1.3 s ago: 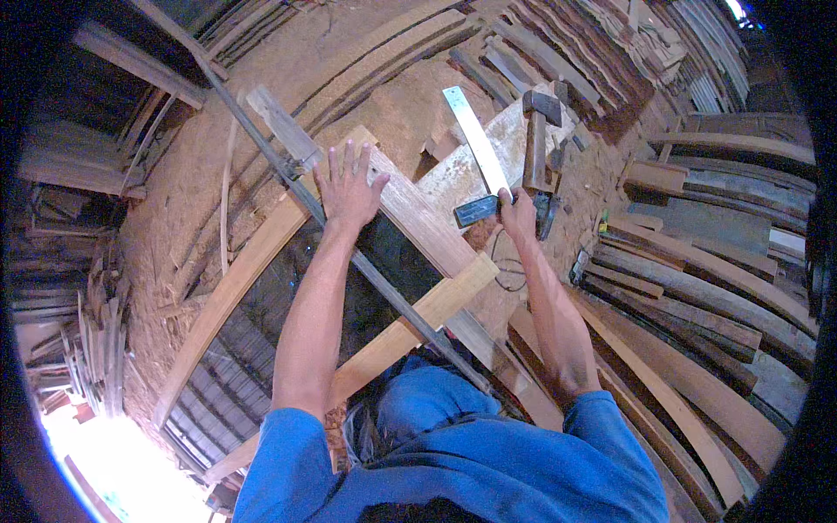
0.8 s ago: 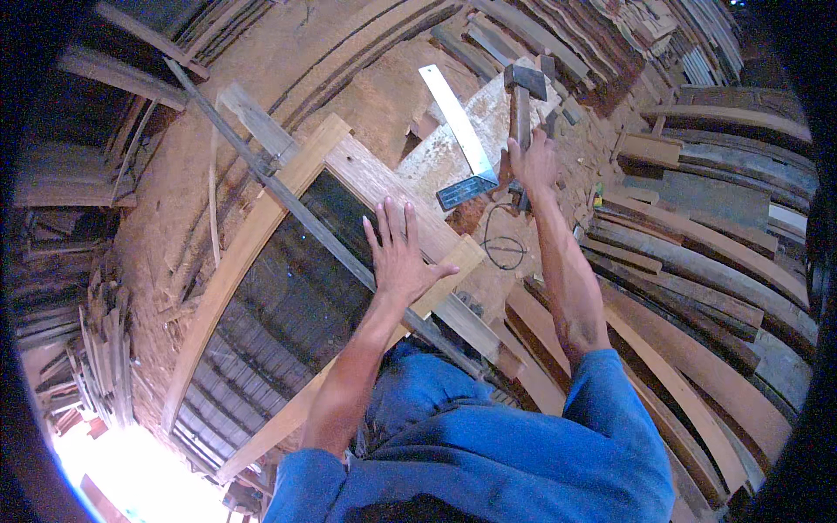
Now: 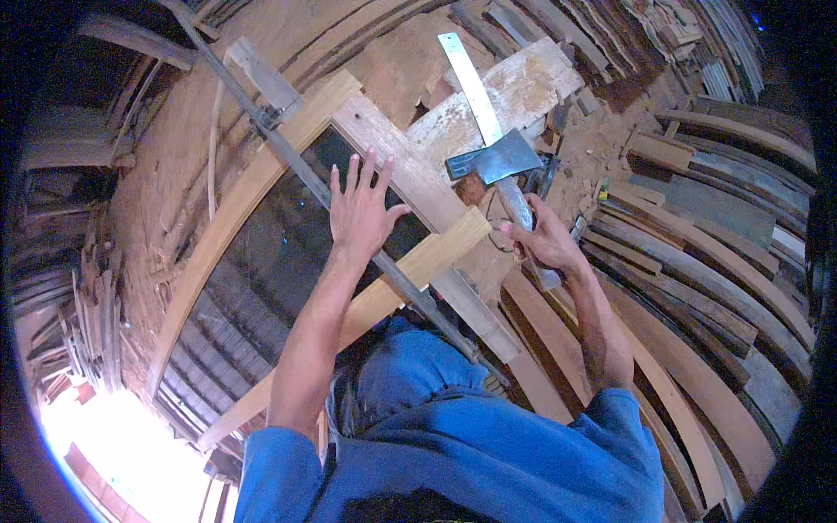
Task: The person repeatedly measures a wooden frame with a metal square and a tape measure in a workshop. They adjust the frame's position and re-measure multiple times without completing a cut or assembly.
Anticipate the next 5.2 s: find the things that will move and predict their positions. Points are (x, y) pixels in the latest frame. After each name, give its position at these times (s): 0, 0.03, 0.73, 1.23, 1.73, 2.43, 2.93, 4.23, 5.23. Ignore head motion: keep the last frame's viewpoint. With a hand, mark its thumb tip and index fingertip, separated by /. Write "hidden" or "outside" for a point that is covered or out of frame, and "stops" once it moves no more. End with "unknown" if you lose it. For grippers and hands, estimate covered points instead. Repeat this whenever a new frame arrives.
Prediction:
metal try square with blue handle: (483, 115) (483, 115) (483, 115) (483, 115) (483, 115) (480, 98) (492, 122) (431, 213) (433, 209)
hatchet with wooden handle: (510, 190) (508, 190) (496, 190) (485, 190) (535, 95) stops
left hand: (408, 206)/(389, 160) (408, 205)/(389, 159) (410, 198)/(390, 154) (410, 198)/(390, 153) (408, 200)/(384, 152) (409, 203)/(384, 155) (410, 200)/(386, 154) (400, 182)/(385, 158) (401, 184)/(389, 160)
right hand: (504, 223)/(509, 200) (503, 222)/(508, 202) (490, 214)/(496, 203) (482, 213)/(488, 198) (525, 107)/(542, 103) (488, 172)/(476, 147) (529, 178)/(530, 165) (493, 245)/(492, 235) (493, 243)/(493, 235)

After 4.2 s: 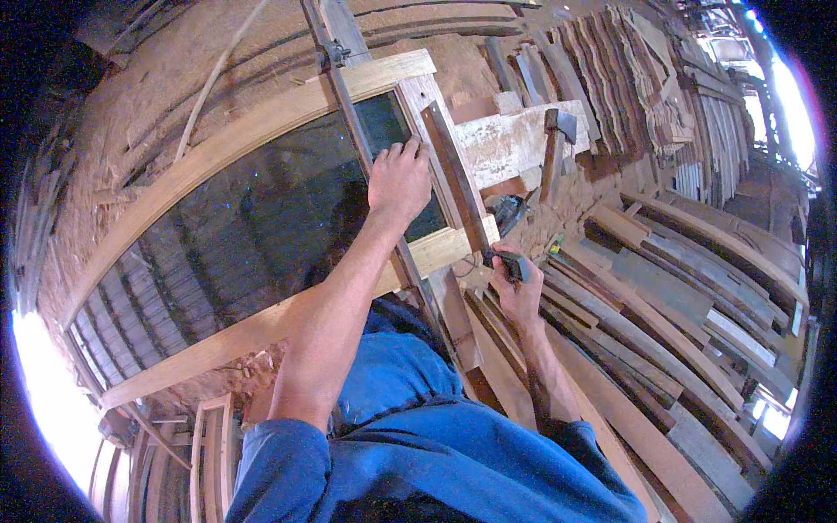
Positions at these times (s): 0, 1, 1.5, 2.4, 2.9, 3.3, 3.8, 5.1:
metal try square with blue handle: (468, 209) (469, 206) (466, 202) (430, 105) (432, 98) (502, 130) (490, 135) (492, 140)
long metal bar clamp: (362, 146) (362, 146) (362, 146) (362, 146) (362, 146) (362, 146) (362, 146) (346, 167)
left hand: (428, 174)/(421, 148) (430, 177)/(426, 150) (435, 190)/(429, 159) (269, 293)/(237, 277) (271, 295)/(238, 279) (268, 293)/(236, 278) (266, 262)/(232, 244) (304, 38)/(289, 55)
right hand: (497, 258)/(497, 249) (496, 257)/(497, 250) (499, 253)/(504, 240) (435, 38)/(440, 48) (437, 35)/(442, 45) (505, 82)/(518, 90) (511, 121)/(526, 118) (459, 389)/(445, 390)

